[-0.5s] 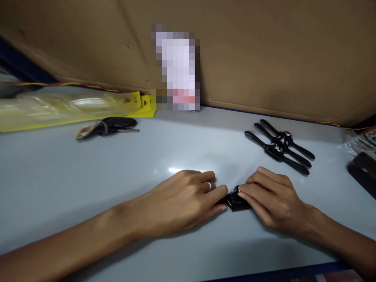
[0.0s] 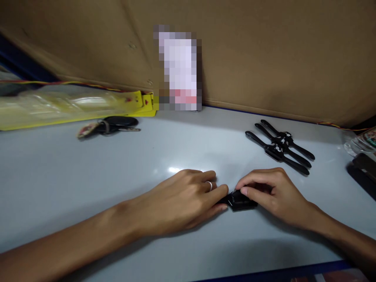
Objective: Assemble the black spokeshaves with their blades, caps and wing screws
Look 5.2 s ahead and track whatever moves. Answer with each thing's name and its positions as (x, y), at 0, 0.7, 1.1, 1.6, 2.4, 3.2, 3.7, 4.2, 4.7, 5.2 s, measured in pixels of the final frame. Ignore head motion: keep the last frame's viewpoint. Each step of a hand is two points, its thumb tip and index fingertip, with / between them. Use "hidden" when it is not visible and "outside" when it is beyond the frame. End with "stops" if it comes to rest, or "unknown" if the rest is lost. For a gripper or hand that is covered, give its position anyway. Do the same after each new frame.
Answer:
left hand: (226, 201)/(217, 199) (225, 201)/(218, 198) (226, 201)/(217, 200) (225, 201)/(217, 199) (226, 201)/(216, 200) (226, 201)/(217, 199) (227, 201)/(217, 199) (226, 200)/(216, 199) (227, 200)/(216, 200) (224, 201)/(231, 186)
right hand: (244, 187)/(236, 195) (244, 185)/(249, 198) (243, 194)/(241, 199) (242, 186)/(240, 195) (244, 188)/(245, 194) (244, 188)/(238, 194) (247, 188)/(255, 206) (248, 190)/(246, 198) (249, 189)/(250, 199) (258, 182)/(263, 193)

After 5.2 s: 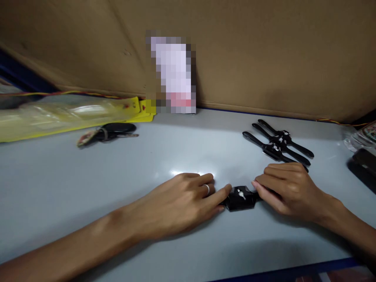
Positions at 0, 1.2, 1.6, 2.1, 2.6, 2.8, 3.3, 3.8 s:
left hand: (222, 202)/(229, 187) (216, 199)/(227, 189) (218, 199)/(228, 189) (214, 199)/(227, 190) (215, 198)/(228, 189) (216, 200)/(228, 190) stops
right hand: (255, 182)/(261, 193) (261, 183)/(259, 194) (258, 188)/(260, 202) (259, 187)/(260, 201) (256, 193)/(244, 196) (258, 191)/(256, 204) (256, 192)/(256, 206) (259, 186)/(251, 193)

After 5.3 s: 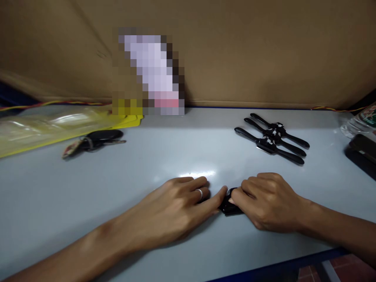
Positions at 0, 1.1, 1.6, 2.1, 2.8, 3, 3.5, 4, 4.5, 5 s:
black spokeshave: (231, 203) (235, 194) (232, 197) (227, 199) (230, 199) (230, 199) (229, 199) (230, 200) (232, 187) (221, 163)
silver wing screw: hidden hidden hidden hidden hidden (234, 190) (238, 184) (242, 178) (246, 172) (248, 170)
left hand: (214, 201)/(225, 191) (215, 207)/(224, 191) (220, 205)/(225, 189) (215, 203)/(223, 192) (213, 203)/(224, 192) (213, 202)/(223, 191) (215, 205)/(221, 193) (214, 205)/(222, 193) (214, 191)/(211, 202) (191, 175)/(203, 170)
right hand: (241, 192)/(239, 200) (237, 187)/(247, 191) (241, 188)/(237, 191) (229, 204)/(230, 197) (229, 201)/(230, 193) (233, 194)/(240, 200) (231, 200)/(234, 196) (230, 198)/(234, 201) (239, 176)/(237, 172) (277, 124)/(273, 137)

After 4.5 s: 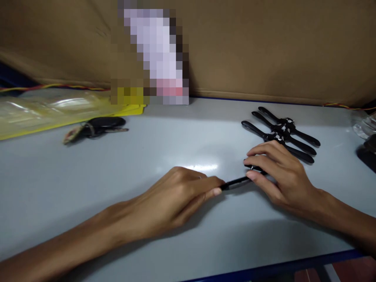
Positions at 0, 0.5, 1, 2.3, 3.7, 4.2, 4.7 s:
black spokeshave: (239, 183) (228, 158) (204, 130) stops
black spokeshave: (273, 139) (273, 139) (274, 142) (237, 181) stops
silver wing screw: (251, 168) (263, 199) stops
left hand: (219, 186)/(215, 197) (196, 168)/(209, 164) (191, 139)/(186, 142) (223, 189)/(230, 170) (220, 189)/(230, 171) stops
right hand: (246, 172)/(243, 168) (291, 118)/(284, 133) (288, 150)/(291, 155) (252, 172)/(236, 179) (240, 172)/(242, 171) (236, 183)/(238, 181) (237, 175)/(239, 171)

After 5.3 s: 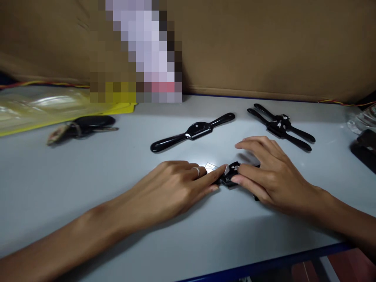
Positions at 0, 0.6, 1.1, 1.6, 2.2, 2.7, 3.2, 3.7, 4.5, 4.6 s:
black spokeshave: (231, 176) (231, 176) (230, 176) (231, 177) (236, 178) (230, 155) (208, 137) stops
black spokeshave: (277, 129) (277, 129) (277, 129) (277, 129) (277, 129) (277, 129) (279, 132) (269, 123) (228, 180) (227, 181)
slotted steel blade: hidden hidden hidden hidden (232, 174) (244, 177) (244, 177) (244, 177) hidden hidden
black spokeshave cap: hidden hidden hidden (234, 172) (238, 162) (242, 152) stops
silver wing screw: (235, 167) (236, 167) (235, 167) (235, 168) (240, 161) (241, 141) stops
left hand: (214, 186)/(225, 168) (214, 186)/(225, 169) (215, 186)/(226, 166) (216, 185)/(226, 166) (217, 188)/(223, 173) (198, 157)/(208, 177) (194, 149)/(193, 146) (191, 146)/(196, 134) (220, 188)/(216, 177) (219, 190)/(219, 175)
right hand: (231, 179)/(237, 178) (234, 167)/(236, 166) (224, 173)/(231, 171) (232, 169)/(230, 175) (233, 166)/(234, 166) (290, 131)/(292, 134) (283, 145)/(291, 145) (278, 136)/(278, 134) (239, 172)/(238, 169) (236, 175)/(233, 174)

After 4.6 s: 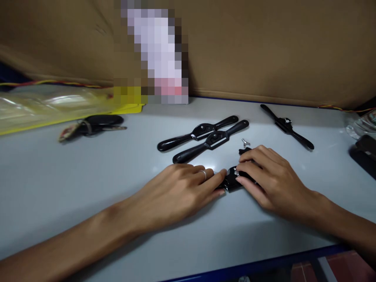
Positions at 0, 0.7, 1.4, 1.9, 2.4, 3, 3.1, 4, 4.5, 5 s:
black spokeshave: (234, 180) (235, 179) (235, 180) (238, 179) (235, 179) (234, 180) (236, 180) (236, 181) (237, 177) (222, 145)
black spokeshave cap: hidden hidden hidden hidden hidden hidden hidden (240, 171) (251, 148) (251, 148)
silver wing screw: (237, 171) (237, 171) (235, 172) (237, 173) (237, 172) (239, 172) (239, 172) (271, 182) (291, 188) (291, 188)
left hand: (224, 189)/(224, 175) (222, 188)/(224, 174) (222, 189)/(224, 175) (222, 188)/(223, 176) (222, 189)/(224, 175) (222, 187)/(224, 174) (223, 189)/(225, 174) (221, 189)/(225, 176) (221, 187)/(225, 175) (204, 160)/(206, 150)
right hand: (240, 175)/(237, 175) (254, 168)/(240, 172) (254, 172)/(238, 174) (256, 169)/(243, 176) (254, 174)/(235, 179) (252, 175)/(233, 178) (252, 174)/(238, 183) (231, 172)/(236, 173) (265, 132)/(263, 137) (296, 137)/(295, 135)

